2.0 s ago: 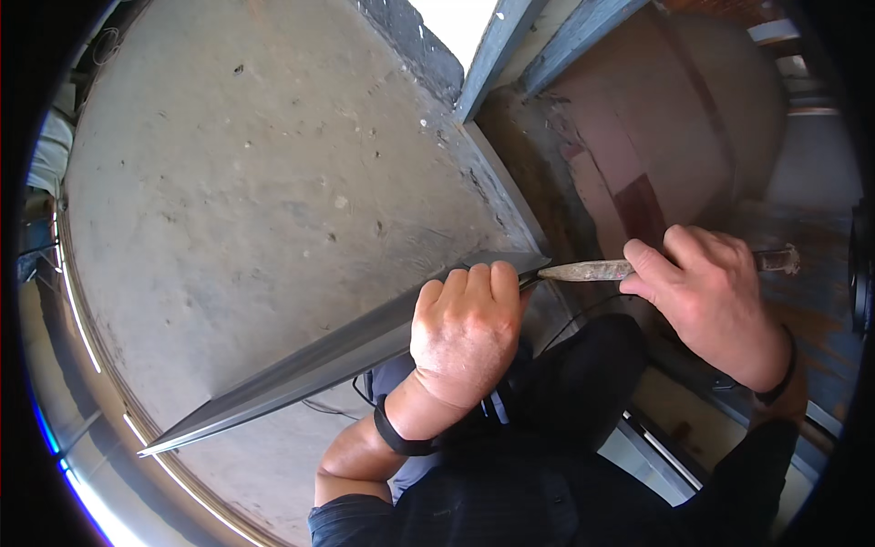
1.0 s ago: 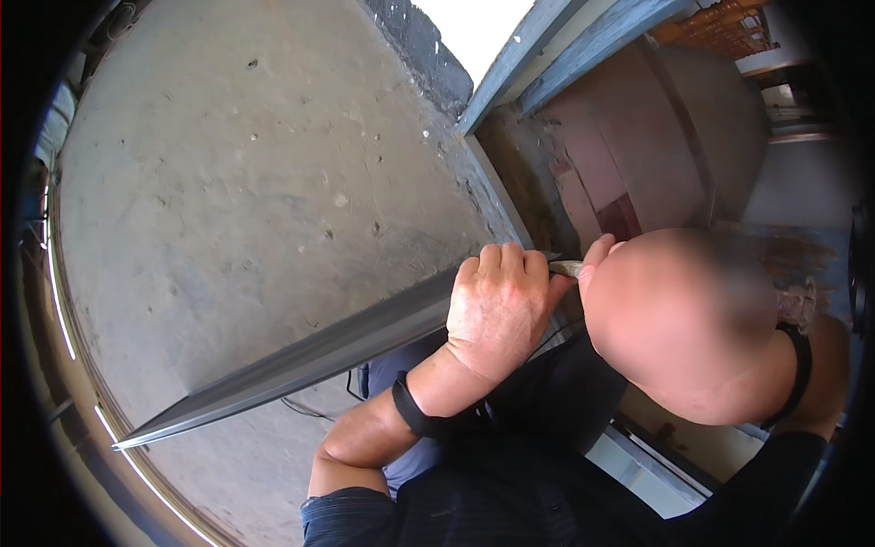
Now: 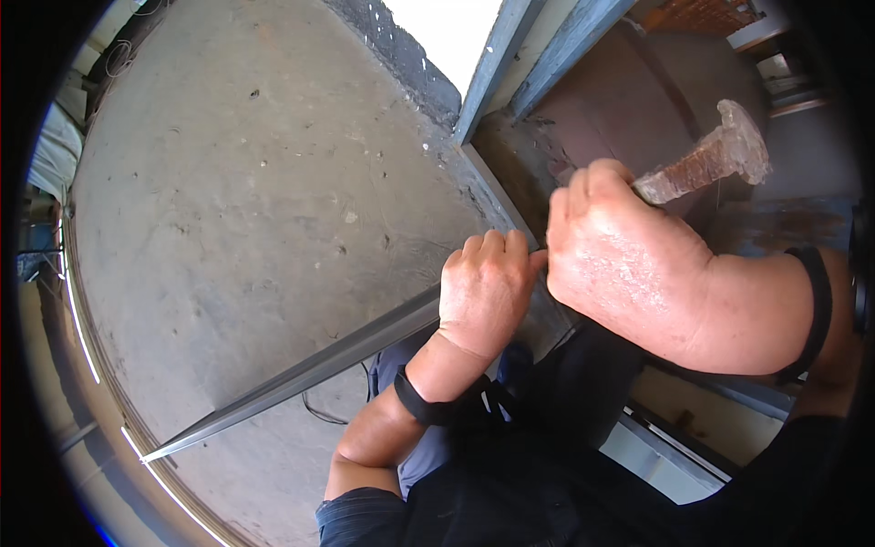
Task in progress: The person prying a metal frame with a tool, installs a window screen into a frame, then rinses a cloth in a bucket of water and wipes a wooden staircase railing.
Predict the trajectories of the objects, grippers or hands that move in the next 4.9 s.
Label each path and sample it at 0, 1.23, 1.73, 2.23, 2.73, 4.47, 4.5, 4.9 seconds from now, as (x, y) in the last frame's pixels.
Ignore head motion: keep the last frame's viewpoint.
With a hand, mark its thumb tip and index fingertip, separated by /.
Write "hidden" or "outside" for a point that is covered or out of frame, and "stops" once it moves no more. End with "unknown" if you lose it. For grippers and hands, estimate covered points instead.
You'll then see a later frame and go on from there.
gray metal-framed window screen: (355, 347) (362, 323) (372, 320) (372, 330) (371, 332) (377, 346) (377, 345) (385, 341)
rusty steel chisel: (649, 191) (644, 182) (644, 198) (656, 175) (679, 201) (719, 222) (719, 222) (699, 213)
right hand: (617, 263)/(618, 243) (617, 236)/(602, 205) (612, 238)/(618, 224) (610, 238)/(610, 227) (619, 249)/(604, 222) (641, 221)/(637, 212) (642, 220)/(637, 211) (615, 231)/(609, 224)

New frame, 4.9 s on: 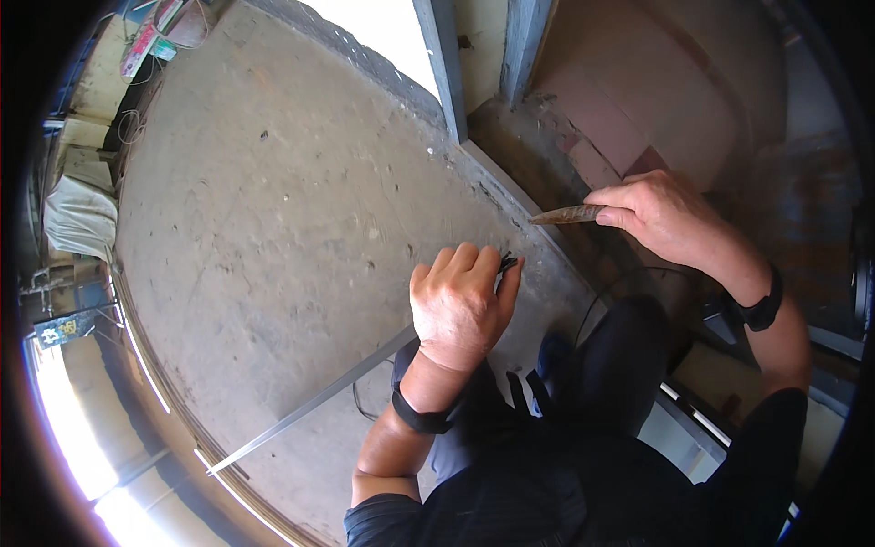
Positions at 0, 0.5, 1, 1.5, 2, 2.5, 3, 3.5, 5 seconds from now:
gray metal-framed window screen: (377, 358) (380, 346) (386, 325) (390, 319) (392, 313) (349, 342) (369, 375) hidden hidden
rusty steel chisel: (618, 212) (573, 176) (586, 209) (562, 166) (562, 166) (562, 166) hidden hidden hidden
left hand: (514, 264)/(489, 279) (509, 268)/(479, 276) (505, 266)/(476, 268) (489, 269)/(467, 238) (371, 333)/(352, 324) (378, 327)/(363, 321) (379, 364)/(376, 364) unknown
right hand: (607, 216)/(603, 208) (601, 236)/(593, 220) (585, 230)/(584, 224) (564, 166)/(569, 149) (623, 193)/(618, 172) (682, 290)/(676, 270) (721, 405)/(726, 385) (738, 417)/(745, 390) unknown

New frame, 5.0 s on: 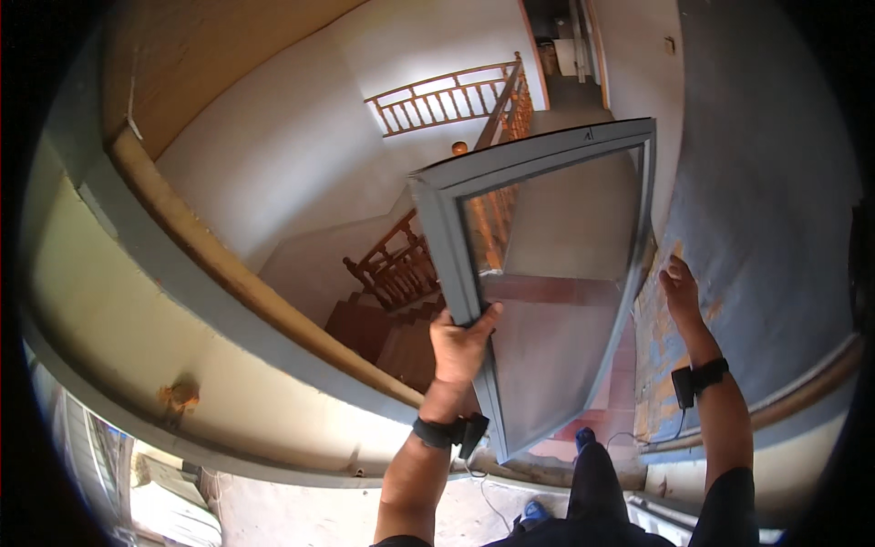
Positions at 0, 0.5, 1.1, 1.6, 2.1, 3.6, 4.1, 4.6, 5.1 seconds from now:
gray metal-framed window screen: (550, 294) (500, 183) (438, 174) (398, 192) (372, 192) (271, 243) (268, 244) (276, 265) (279, 259)
left hand: (500, 306)/(491, 311) (505, 234)/(495, 234) (449, 211)/(441, 216) (394, 208)/(389, 215) (354, 209)/(352, 219) (228, 242)/(228, 249) (225, 231)/(221, 238) (217, 245)/(215, 252) (223, 248)/(224, 255)
right hand: (663, 272)/(668, 260) (619, 263)/(618, 272) (582, 276)/(578, 264) (556, 265)/(553, 260) (502, 240)/(497, 239) (401, 251)/(403, 252) (376, 238)/(379, 242) (321, 242)/(321, 243) (309, 254)/(309, 256)

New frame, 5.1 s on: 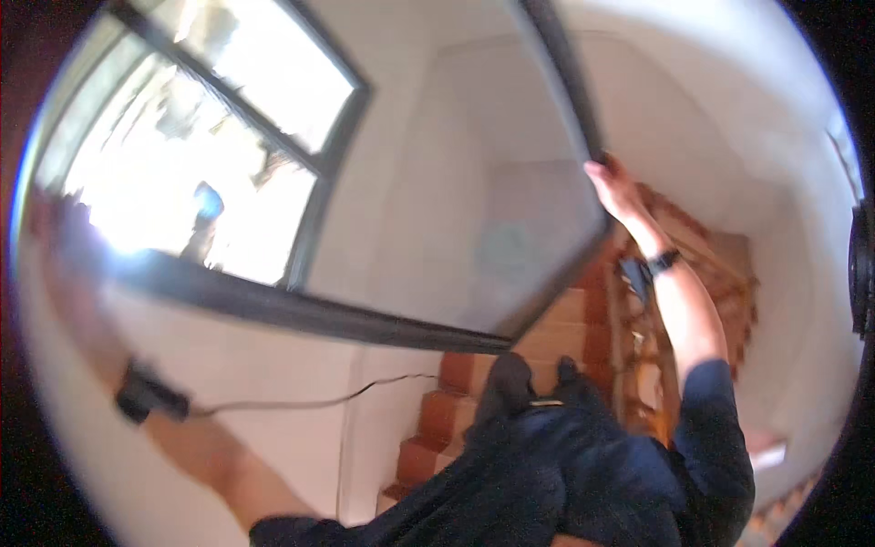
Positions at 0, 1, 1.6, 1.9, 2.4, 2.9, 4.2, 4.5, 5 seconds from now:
gray metal-framed window screen: (383, 171) (526, 33) (636, 61) (646, 60) (654, 70) (650, 61) (563, 26) (587, 32) (536, 40)
left hand: (66, 191)/(86, 184) (414, 60)/(418, 65) (490, 38)/(524, 51) (509, 40)/(538, 54) (532, 56)/(543, 70) (534, 63)/(528, 57) (460, 82)/(475, 62) (465, 83)/(479, 65) (338, 20)/(361, 40)
right hand: (586, 165)/(588, 159) (680, 227)/(695, 228) (722, 290)/(735, 295) (728, 291)/(743, 295) (720, 289)/(731, 288) (732, 230)/(729, 225) (758, 151)/(789, 133) (755, 155)/(756, 153) (727, 161)/(726, 161)

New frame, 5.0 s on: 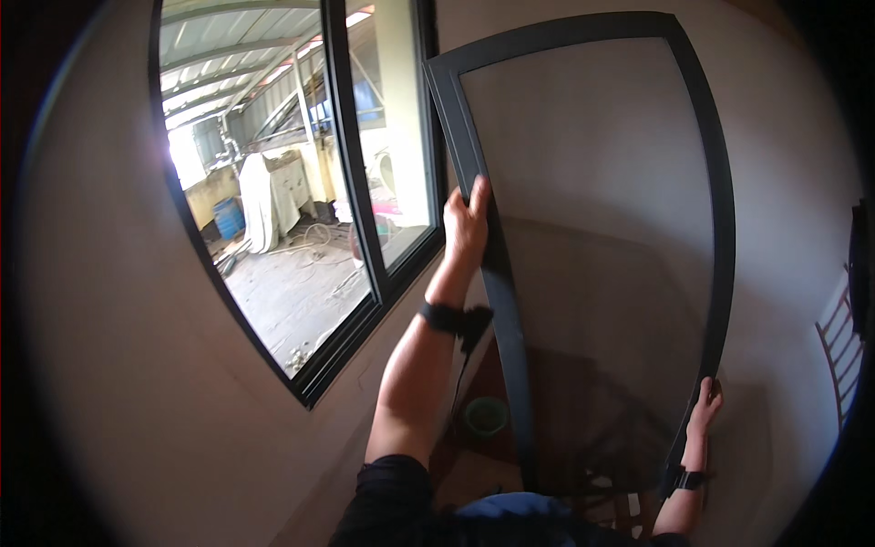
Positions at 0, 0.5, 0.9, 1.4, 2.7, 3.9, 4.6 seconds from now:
gray metal-framed window screen: (602, 267) (596, 274) (621, 292) (576, 350) (397, 197) (315, 144) (304, 129)
left hand: (479, 181)/(481, 205) (513, 306)/(498, 280) (500, 394)/(513, 400) (442, 221)/(454, 230) (372, 373)/(358, 368) (286, 257)/(277, 260) (260, 244)/(252, 243)
right hand: (706, 380)/(705, 379) (696, 375)/(690, 384) (714, 357)/(707, 375) (696, 364)/(688, 380) (520, 237)/(509, 254) (418, 119)/(411, 136) (406, 117)/(398, 131)

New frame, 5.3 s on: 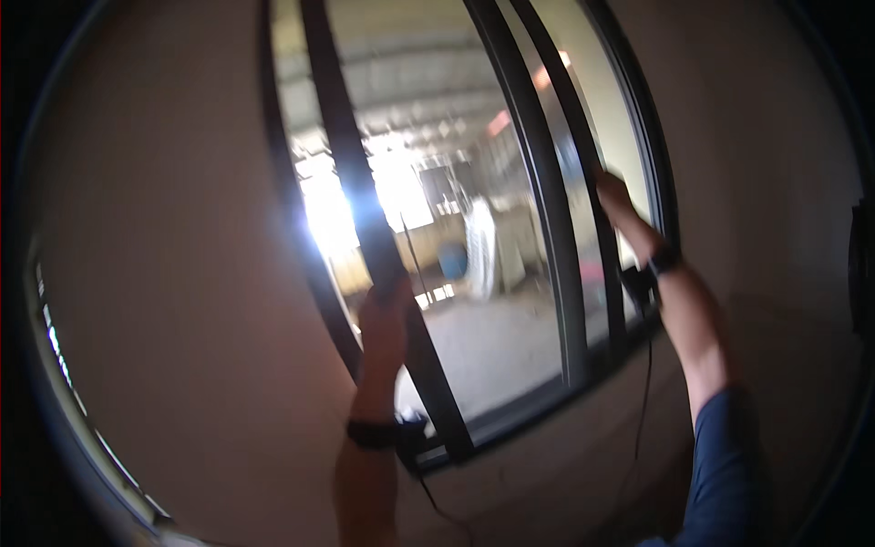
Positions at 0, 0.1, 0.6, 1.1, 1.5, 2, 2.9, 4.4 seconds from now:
gray metal-framed window screen: (479, 205) (478, 240) (482, 313) (489, 361) (520, 341) (535, 331) (524, 291) (516, 180)
left hand: (404, 285)/(402, 289) (384, 282)/(386, 286) (372, 306)/(364, 294) (381, 311)/(373, 293) (404, 343)/(398, 329) (415, 353)/(414, 345) (475, 302)/(448, 281) (495, 299)/(456, 275)
right hand: (589, 166)/(586, 184) (582, 154)/(577, 169) (569, 175)/(586, 176) (585, 228)/(597, 202) (614, 237)/(621, 223) (622, 232)/(629, 214) (617, 271)/(638, 235) (566, 399)/(574, 363)

